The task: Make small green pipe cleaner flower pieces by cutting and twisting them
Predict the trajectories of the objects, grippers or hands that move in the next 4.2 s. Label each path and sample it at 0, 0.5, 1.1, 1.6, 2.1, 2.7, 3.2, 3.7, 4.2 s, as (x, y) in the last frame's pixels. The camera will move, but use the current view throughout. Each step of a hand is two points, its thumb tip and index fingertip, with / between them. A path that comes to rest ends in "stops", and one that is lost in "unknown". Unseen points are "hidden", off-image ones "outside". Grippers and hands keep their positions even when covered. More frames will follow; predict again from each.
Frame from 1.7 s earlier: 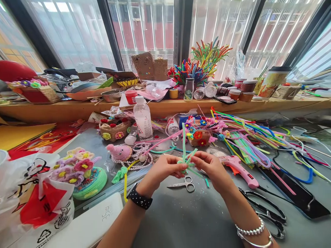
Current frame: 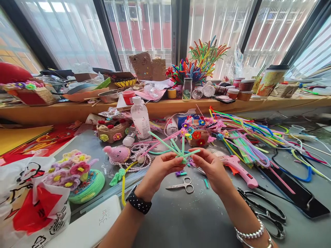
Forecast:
right hand: (193, 156)/(190, 152) (195, 155)/(193, 160) (196, 155)/(193, 156) (197, 155)/(196, 156) (196, 154)/(196, 152) (194, 161)/(186, 153) (193, 160)/(188, 158) (192, 161)/(186, 159) (193, 159)/(186, 153)

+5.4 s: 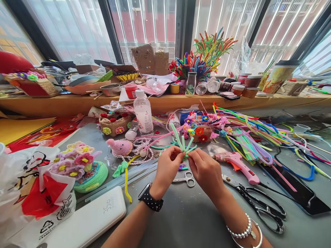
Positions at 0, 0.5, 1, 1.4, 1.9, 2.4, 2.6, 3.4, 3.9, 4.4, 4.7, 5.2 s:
left hand: (187, 153)/(184, 157) (183, 156)/(188, 159) (182, 151)/(179, 156) (185, 154)/(181, 158) (182, 156)/(187, 159) (188, 152)/(186, 155) (190, 153)/(183, 151) (191, 152)/(176, 151) (192, 154)/(180, 150) (190, 151)/(187, 147) (190, 153)/(189, 150) (191, 156)/(188, 155)
right hand: (190, 157)/(188, 159) (188, 158)/(190, 164) (192, 156)/(188, 152) (190, 158)/(186, 157) (188, 157)/(191, 163) (191, 154)/(192, 158) (192, 154)/(193, 157) (193, 152)/(190, 160) (197, 149)/(195, 156) (196, 150)/(197, 152) (197, 149)/(195, 151) (197, 150)/(196, 154)

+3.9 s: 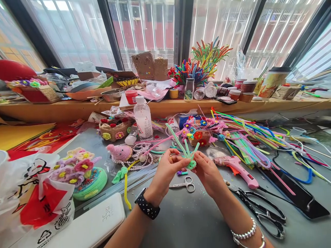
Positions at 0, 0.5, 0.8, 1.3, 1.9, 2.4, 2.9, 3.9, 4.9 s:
light green pipe cleaner piece: (189, 159) (189, 152) (188, 154) (188, 158) (188, 156) (187, 155) (188, 156) (187, 155) (184, 155)
left hand: (191, 159)/(179, 155) (189, 157)/(186, 152) (189, 158)/(188, 155) (190, 161)/(187, 159) (188, 160)/(186, 157) (186, 157)/(182, 159) (188, 158)/(184, 158) (186, 157)/(182, 156) (184, 156)/(176, 150)
right hand: (196, 154)/(194, 161) (195, 155)/(196, 157) (195, 154)/(194, 156) (195, 155)/(195, 158) (196, 156)/(193, 154) (198, 155)/(193, 157) (193, 157)/(195, 159) (195, 160)/(189, 155) (192, 160)/(188, 156)

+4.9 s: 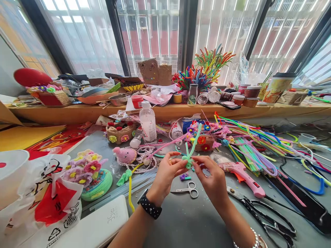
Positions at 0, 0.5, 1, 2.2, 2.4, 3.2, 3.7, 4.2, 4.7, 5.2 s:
left hand: (188, 161)/(180, 155) (188, 162)/(179, 155) (189, 162)/(180, 156) (187, 159)/(176, 154) (188, 161)/(178, 156) (194, 174)/(203, 172) (191, 169)/(191, 171) (190, 171)/(190, 169) (193, 166)/(190, 171) (191, 164)/(189, 176)
right hand: (196, 165)/(192, 161) (195, 163)/(192, 167) (198, 165)/(192, 162) (196, 164)/(193, 160) (196, 167)/(190, 163) (195, 165)/(200, 174) (194, 168)/(195, 172) stops

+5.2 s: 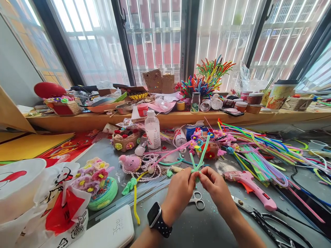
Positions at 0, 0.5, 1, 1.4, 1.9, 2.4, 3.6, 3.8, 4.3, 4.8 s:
left hand: (196, 173)/(195, 186) (198, 171)/(193, 187) (196, 169)/(197, 185) (197, 169)/(197, 182) (199, 173)/(196, 175) (200, 176)/(196, 173) (199, 176)/(197, 175) (200, 176)/(194, 176) (195, 171)/(192, 172) (201, 175)/(195, 177)
right hand: (198, 173)/(201, 181) (201, 171)/(201, 178) (200, 171)/(198, 177) (201, 171)/(200, 176) (203, 170)/(205, 159) (203, 171)/(201, 166) (200, 172)/(198, 177) (201, 172)/(197, 175) (204, 170)/(200, 169) (208, 166)/(205, 168)

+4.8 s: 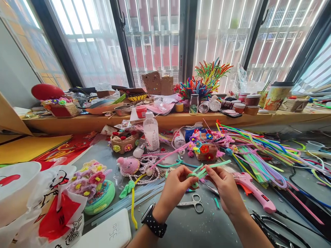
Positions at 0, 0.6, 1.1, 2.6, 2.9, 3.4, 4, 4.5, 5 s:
left hand: (200, 177)/(194, 179) (202, 179)/(195, 181) (201, 179)/(195, 179) (200, 176)/(194, 179) (197, 173)/(194, 175) (194, 171)/(193, 172) stops
right hand: (206, 168)/(204, 169) (207, 167)/(207, 169) (207, 167)/(206, 166) (201, 171)/(202, 173) (201, 173)/(201, 169) (203, 175)/(197, 172) (204, 175)/(198, 171) (204, 176)/(198, 174) (203, 177)/(197, 176)

